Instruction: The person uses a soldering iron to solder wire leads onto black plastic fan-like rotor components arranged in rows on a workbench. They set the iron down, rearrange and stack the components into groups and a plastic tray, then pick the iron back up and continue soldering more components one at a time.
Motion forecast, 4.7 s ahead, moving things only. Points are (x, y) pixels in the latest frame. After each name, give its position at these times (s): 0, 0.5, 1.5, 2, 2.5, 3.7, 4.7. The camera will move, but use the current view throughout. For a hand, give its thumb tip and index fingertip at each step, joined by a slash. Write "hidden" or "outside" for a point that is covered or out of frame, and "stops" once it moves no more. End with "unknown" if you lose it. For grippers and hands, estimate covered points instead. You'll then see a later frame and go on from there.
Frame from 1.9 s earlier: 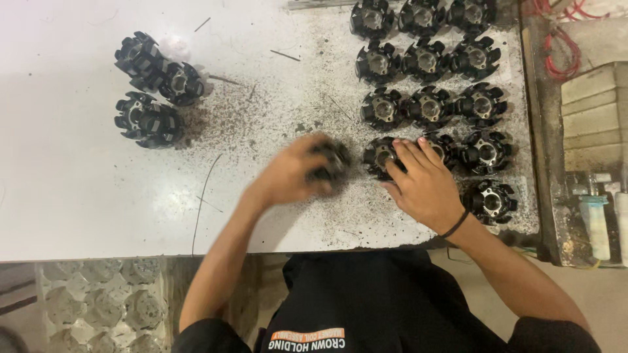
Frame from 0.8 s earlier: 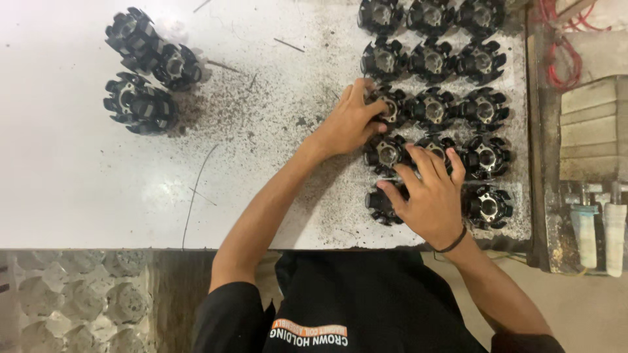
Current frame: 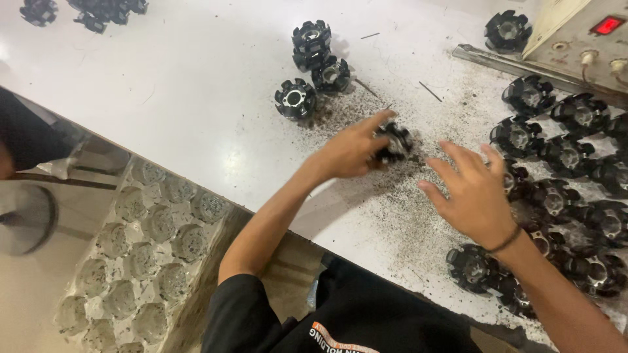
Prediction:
black rotor with metal hub: (392, 143) (451, 110) (483, 86) stops
black rotor with metal hub: (295, 99) (342, 100) (469, 121) stops
black rotor with metal hub: (311, 38) (311, 38) (311, 38) (324, 47) (452, 180) (455, 166) (455, 166)
black rotor with metal hub: (332, 75) (332, 75) (332, 75) (332, 75) (332, 75) (430, 219) (441, 209)
black rotor with metal hub: (311, 56) (311, 56) (311, 56) (311, 56) (311, 56) (403, 138) (423, 252)
left hand: (385, 160)/(386, 139) (350, 129)/(342, 118) (450, 92)/(452, 68) (363, 88)/(354, 85) (455, 143)/(465, 121) (409, 174)/(405, 157) (390, 177)/(393, 153)
right hand: (420, 188)/(432, 165) (440, 129)/(454, 124) (443, 157)/(466, 143) (449, 145)/(469, 134) (438, 201)/(453, 190) (424, 222)/(436, 196) (415, 274)/(431, 250)

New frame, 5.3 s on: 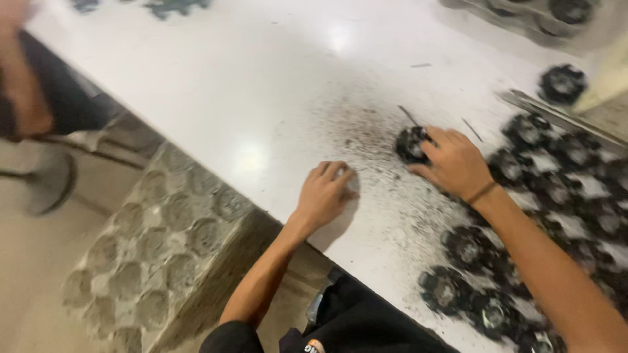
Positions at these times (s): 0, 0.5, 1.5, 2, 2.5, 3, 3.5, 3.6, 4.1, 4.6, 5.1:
black rotor with metal hub: (415, 145) (484, 119) (468, 153) stops
left hand: (353, 190)/(354, 169) (375, 172)/(374, 172) (449, 269)/(462, 281) outside outside outside outside outside outside (559, 335)/(578, 331) (553, 344)/(577, 350)
right hand: (413, 171)/(427, 147) (465, 146)/(479, 129) outside outside outside outside outside outside outside outside outside

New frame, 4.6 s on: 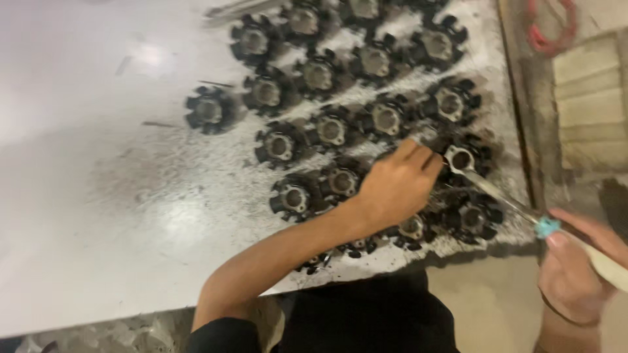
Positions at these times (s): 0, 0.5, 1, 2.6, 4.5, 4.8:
soldering iron with white handle and teal collar: (561, 237) (569, 243) (569, 212) (558, 95) (543, 14) (534, 15)
left hand: (423, 179)/(432, 164) (425, 191)/(442, 180) (433, 193)/(446, 180) unknown
right hand: (549, 226)/(549, 226) (561, 245)/(556, 226) (560, 211)/(563, 191) (561, 96)/(560, 82) (537, 15)/(535, 1) (527, 14)/outside

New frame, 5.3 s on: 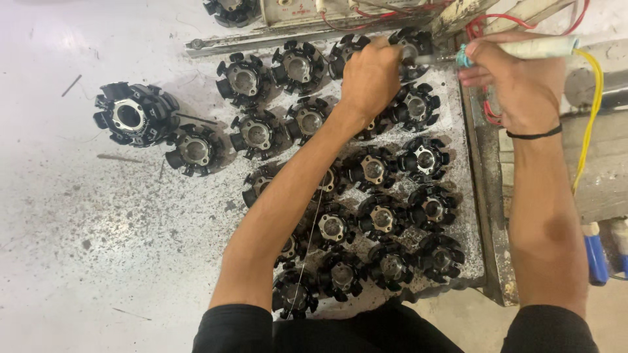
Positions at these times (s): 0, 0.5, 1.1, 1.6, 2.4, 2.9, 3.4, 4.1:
soldering iron with white handle and teal collar: (486, 54) (439, 95) (430, 57) (447, 132) (443, 142) (465, 132) (453, 216) (449, 199)
thin solder wire: (315, 221) (295, 203) (302, 205) (290, 232) (301, 232) (301, 241) (296, 274) (287, 321)
left hand: (391, 64)/(400, 55) (323, 83)/(336, 66) (340, 81)/(346, 68) (329, 116)/(341, 102) (342, 134)/(353, 124) (339, 127)/(345, 114) (343, 185)/(355, 176) (354, 181)/(363, 169)
right hand: (478, 50)/(477, 46) (432, 94)/(430, 80) (420, 54)/(417, 48) (442, 123)/(439, 112) (432, 137)/(431, 125) (450, 131)/(445, 120) (445, 210)/(445, 198) (439, 200)/(441, 187)

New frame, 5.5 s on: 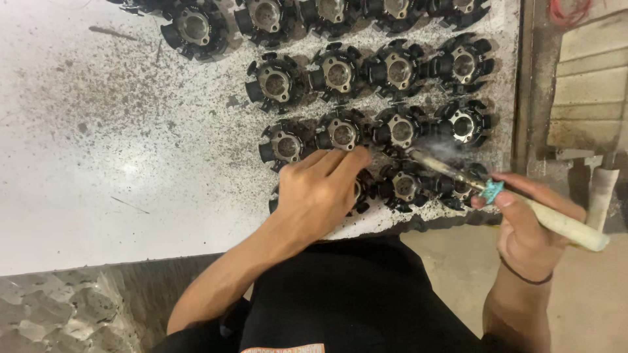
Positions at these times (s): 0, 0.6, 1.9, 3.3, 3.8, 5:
soldering iron with white handle and teal collar: (510, 201) (482, 265) (436, 259) (444, 204) (436, 190) (444, 123)
thin solder wire: hidden (286, 237) (241, 242) hidden hidden hidden
left hand: (351, 167)/(368, 158) (373, 214)/(388, 200) (319, 217)/(330, 199) (321, 164)/(329, 143) (333, 170)/(338, 153) (327, 110)/(336, 95)
right hand: (491, 193)/(492, 182) (474, 260)/(474, 243) (432, 256)/(435, 236) (433, 204)/(439, 186) (416, 186)/(429, 170) (432, 119)/(440, 104)

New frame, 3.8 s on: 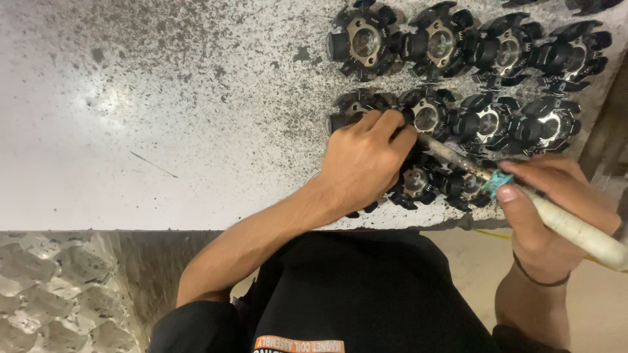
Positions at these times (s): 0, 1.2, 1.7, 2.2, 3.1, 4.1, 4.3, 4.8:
soldering iron with white handle and teal collar: (518, 194) (547, 122) (561, 72) (591, 21) outside outside outside outside
thin solder wire: hidden hidden hidden (293, 176) (304, 179) (298, 139) (288, 148) (294, 145)
left hand: (393, 153)/(405, 135) (398, 81)/(415, 65) (411, 77)/(434, 45) outside outside outside outside outside
right hand: (497, 187)/(510, 171) (535, 115)/(545, 99) (547, 69)/(551, 55) (586, 19)/outside outside outside outside outside

